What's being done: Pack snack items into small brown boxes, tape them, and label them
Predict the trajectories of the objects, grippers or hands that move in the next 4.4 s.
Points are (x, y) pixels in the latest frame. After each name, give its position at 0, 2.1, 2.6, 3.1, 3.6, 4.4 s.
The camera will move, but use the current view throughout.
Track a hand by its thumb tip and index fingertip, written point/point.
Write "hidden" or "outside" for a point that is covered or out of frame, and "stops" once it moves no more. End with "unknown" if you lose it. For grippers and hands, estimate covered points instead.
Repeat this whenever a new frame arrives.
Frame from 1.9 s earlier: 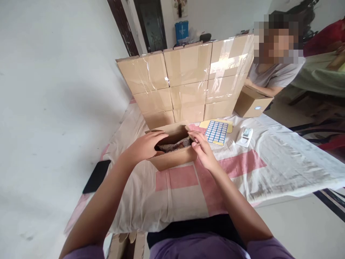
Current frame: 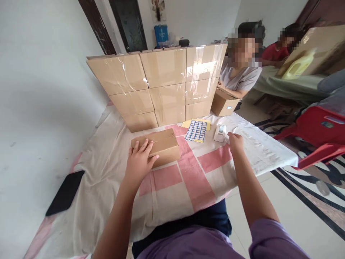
right hand: (225, 133)/(223, 136) (213, 135)/(214, 135) (211, 141)/(212, 139) (211, 141)/(209, 141) (153, 139)/(151, 142) unknown

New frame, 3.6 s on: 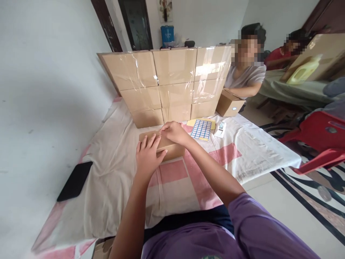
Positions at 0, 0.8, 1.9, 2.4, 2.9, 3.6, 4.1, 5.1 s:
left hand: (164, 149)/(159, 136) (164, 149)/(160, 138) (165, 149)/(162, 139) (165, 149)/(162, 139) (169, 149)/(170, 140) (213, 161)/(216, 159) (211, 150)/(205, 137) (202, 137)/(193, 130)

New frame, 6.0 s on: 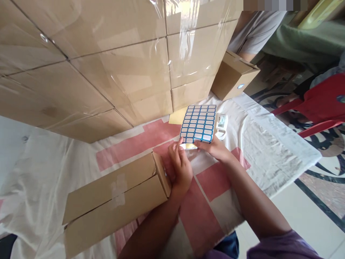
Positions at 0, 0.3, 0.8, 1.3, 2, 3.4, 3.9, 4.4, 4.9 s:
small brown cardboard box: (116, 200) (116, 200) (116, 200) (116, 200) (116, 200) (126, 192) stops
sheet of blue-bordered labels: (198, 124) (205, 126) (208, 126) (201, 125) (194, 124) stops
small blue-bordered label: (183, 146) (184, 147) (195, 146) (213, 133) (207, 129) (163, 174) (162, 174) (162, 174) hidden
left hand: (181, 147)/(183, 139) (182, 148)/(185, 146) (198, 154)/(194, 145) (202, 157)/(195, 145) (201, 153)/(201, 144) (141, 192)/(137, 161) (141, 191)/(136, 161) (143, 190)/(137, 160) (143, 189)/(138, 160)
right hand: (192, 143)/(194, 142) (197, 141)/(210, 151) (200, 144)/(204, 149) (217, 127)/(216, 133) (212, 128)/(212, 134) (162, 172)/(166, 176) (169, 182)/(158, 172) (169, 197)/(160, 178) (170, 193)/(159, 169)

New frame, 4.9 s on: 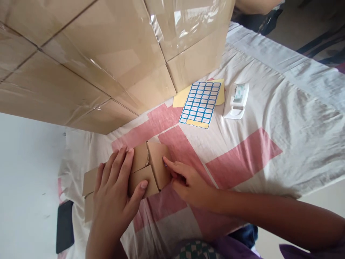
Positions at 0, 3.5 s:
small brown cardboard box: (128, 177) (78, 172)
left hand: (142, 176)/(133, 149) (54, 172)/(59, 177)
right hand: (173, 180)/(160, 157) (86, 197)/(89, 198)

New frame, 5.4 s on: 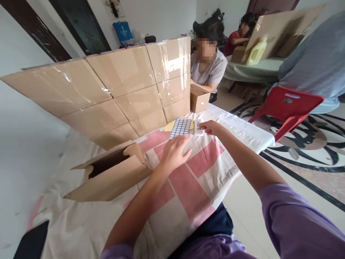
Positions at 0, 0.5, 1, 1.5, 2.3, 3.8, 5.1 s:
small brown cardboard box: (111, 174) (111, 174) (111, 174) (111, 174) (126, 169) (112, 171) (112, 171)
piece of clear tape: hidden hidden (203, 134) (197, 130) (107, 163) (116, 156) hidden
left hand: (188, 151)/(188, 141) (204, 136)/(199, 117) (204, 135)/(198, 117) (194, 123)/(194, 118) (106, 161)/(108, 162) (156, 150)/(154, 143) (171, 137)/(173, 134)

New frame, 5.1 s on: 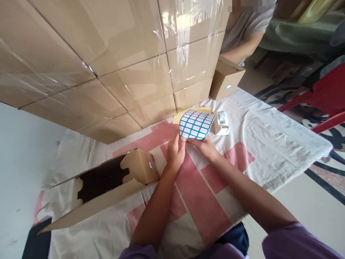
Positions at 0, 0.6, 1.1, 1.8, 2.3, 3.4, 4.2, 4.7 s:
small brown cardboard box: (105, 186) (105, 186) (105, 186) (105, 186) (116, 186) (121, 184) (118, 189) (100, 217)
small blue-bordered label: hidden (178, 135) (173, 135) (46, 222) (62, 176) (85, 169) (85, 172) (123, 207)
left hand: (184, 137)/(185, 131) (186, 139)/(185, 130) (172, 136)/(174, 130) (78, 215)/(40, 216) (88, 181)/(59, 168) (101, 176)/(85, 161) (92, 178)/(89, 164) (123, 205)/(115, 185)
right hand: (187, 140)/(187, 136) (188, 138)/(187, 133) (192, 136)/(195, 132) (200, 148)/(205, 141) (117, 181)/(104, 169) (122, 190)/(113, 191) (129, 180)/(109, 194) (131, 209)/(123, 205)

